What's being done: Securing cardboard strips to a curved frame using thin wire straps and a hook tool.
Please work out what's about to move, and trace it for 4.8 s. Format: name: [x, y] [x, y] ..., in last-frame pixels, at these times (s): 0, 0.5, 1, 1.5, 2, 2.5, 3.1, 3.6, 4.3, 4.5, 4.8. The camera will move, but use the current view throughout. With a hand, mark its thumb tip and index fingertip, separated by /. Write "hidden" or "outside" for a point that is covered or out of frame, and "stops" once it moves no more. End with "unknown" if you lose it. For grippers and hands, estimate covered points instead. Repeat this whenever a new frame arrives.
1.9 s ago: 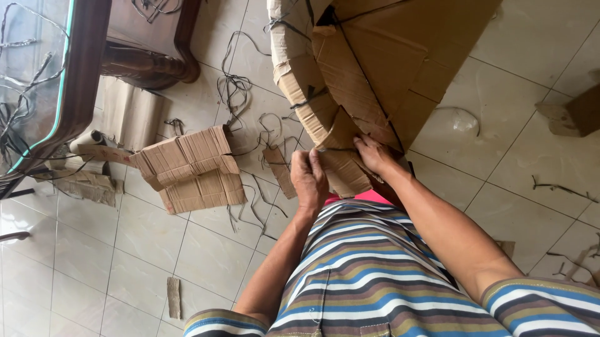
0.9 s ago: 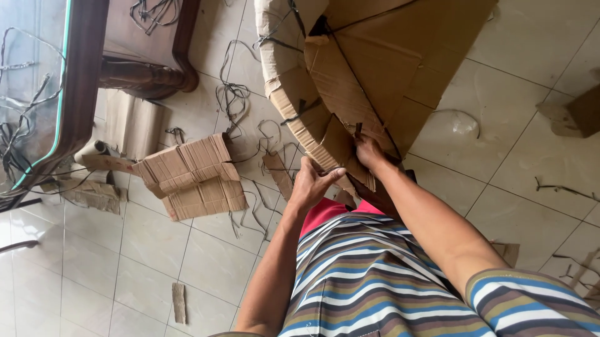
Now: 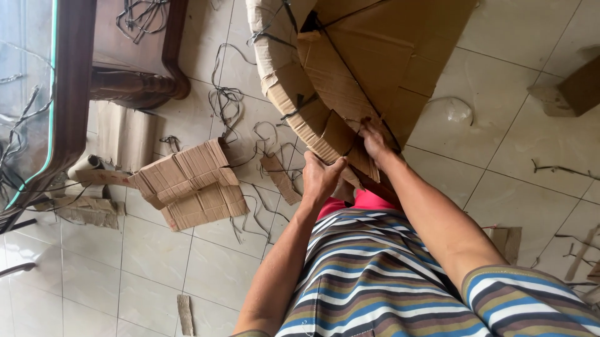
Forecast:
cardboard-wrapped curved chair frame: [341, 81] [348, 70] [335, 70] [337, 77] [338, 74] [336, 74] [336, 77] [341, 83] [332, 85] [328, 87] [327, 88]
thin black tie strap: [352, 146] [349, 142] [342, 154] [351, 181] [354, 180] [347, 173] [328, 174] [326, 175] [320, 162] [321, 165] [343, 143]
left hand: [348, 160]/[323, 162] [353, 146]/[327, 148] [314, 143]/[321, 143] [321, 165]/[326, 166] [323, 151]/[328, 154] [326, 156]/[329, 162] [327, 166]/[329, 172] [322, 171]/[324, 178] [321, 165]/[321, 178] [322, 168]/[321, 180] [311, 140]/[316, 137]
right hand: [359, 122]/[363, 118] [349, 134]/[349, 137] [343, 121]/[344, 128] [345, 113]/[345, 127] [341, 110]/[342, 125] [336, 111]/[339, 118] [330, 174]/[318, 152] [328, 175]/[332, 170] [328, 168]/[318, 158] [326, 172]/[326, 170] [341, 143]/[339, 161]

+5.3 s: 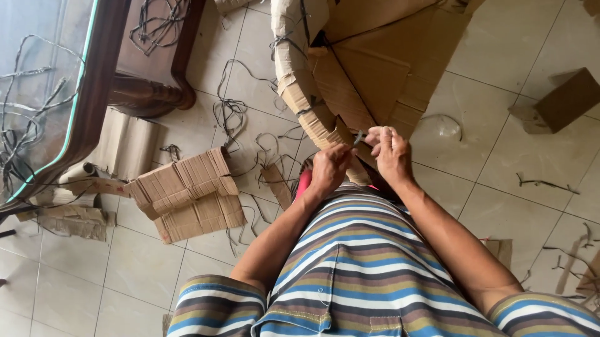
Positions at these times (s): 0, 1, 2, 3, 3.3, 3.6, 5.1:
thin black tie strap: [357, 139] [354, 145] [349, 143] [342, 143] [341, 144] [342, 142] [340, 147]
left hand: [355, 152]/[354, 152] [355, 148]/[356, 156] [346, 148]/[345, 149] [343, 149]/[341, 151] [342, 146]/[337, 145] [339, 146]/[334, 147] [345, 152]/[337, 155]
right hand: [380, 128]/[370, 134] [357, 148]/[365, 154] [356, 146]/[344, 134] [344, 148]/[341, 141] [345, 148]/[345, 142] [344, 145]/[340, 139] [346, 153]/[345, 147]

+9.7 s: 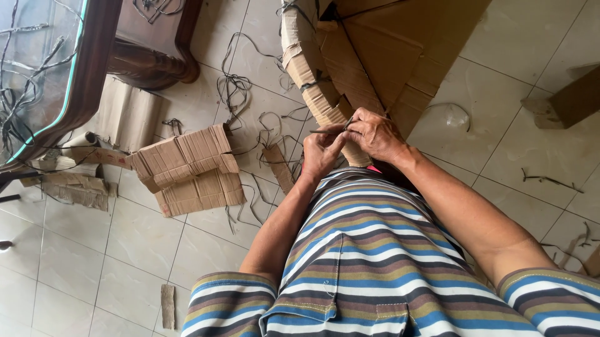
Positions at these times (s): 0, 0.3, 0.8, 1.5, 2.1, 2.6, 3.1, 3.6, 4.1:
thin black tie strap: [341, 128] [343, 125] [344, 131] [347, 130] [347, 131] [352, 137] [350, 130] [350, 132] [359, 146]
left hand: [346, 131]/[346, 126] [339, 125]/[344, 129] [344, 125]/[348, 136] [344, 133]/[347, 129] [344, 135]/[348, 133] [345, 139]/[341, 145] [336, 143]/[330, 150] [337, 132]/[333, 135] [347, 147]/[345, 145]
right hand: [345, 135]/[349, 134] [345, 126]/[347, 117] [357, 124]/[358, 134] [354, 132]/[346, 124] [351, 130]/[351, 129] [357, 137]/[358, 137] [363, 109]/[361, 119] [371, 103]/[369, 116] [374, 112]/[376, 124]

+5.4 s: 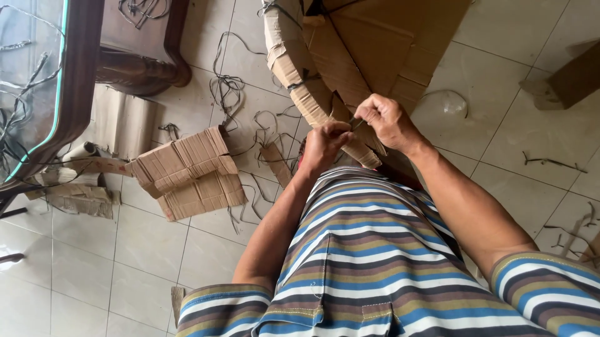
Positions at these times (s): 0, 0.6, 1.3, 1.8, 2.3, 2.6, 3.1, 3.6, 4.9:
thin black tie strap: [353, 125] [347, 128] [345, 127] [344, 126] [347, 127] [343, 120] [341, 123] [343, 132] [349, 131]
left hand: [352, 134]/[352, 128] [354, 134]/[352, 127] [348, 134]/[344, 120] [345, 134]/[338, 117] [346, 144]/[341, 120] [345, 142]/[339, 120] [343, 142]/[336, 122] [342, 139]/[342, 135] [361, 138]/[349, 142]
right hand: [357, 106]/[361, 117] [350, 125]/[348, 128] [351, 132]/[348, 126] [347, 131]/[346, 128] [347, 128]/[349, 126] [346, 128]/[348, 125] [347, 135]/[346, 133] [345, 131]/[345, 135] [343, 164]/[355, 130]

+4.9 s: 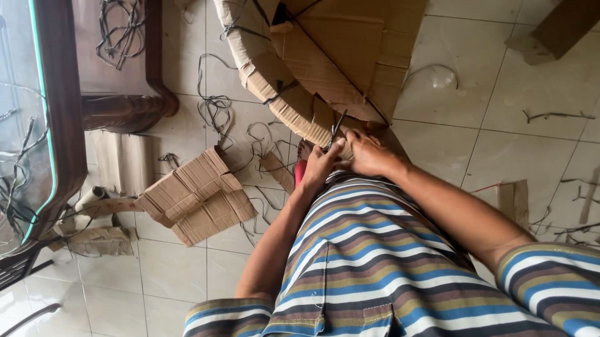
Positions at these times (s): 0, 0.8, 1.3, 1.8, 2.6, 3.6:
cardboard-wrapped curved chair frame: [314, 71] [316, 36] [319, 43] [331, 67] [332, 89] [354, 125]
left hand: [348, 138]/[339, 142] [351, 132]/[341, 147] [348, 132]/[342, 146] [365, 197]/[363, 198] [281, 225]/[280, 222] [326, 239]/[324, 235]
right hand: [336, 166]/[341, 129] [344, 160]/[349, 130] [344, 149]/[350, 133] [357, 155]/[363, 134] [368, 156]/[373, 138] [399, 176]/[399, 156]

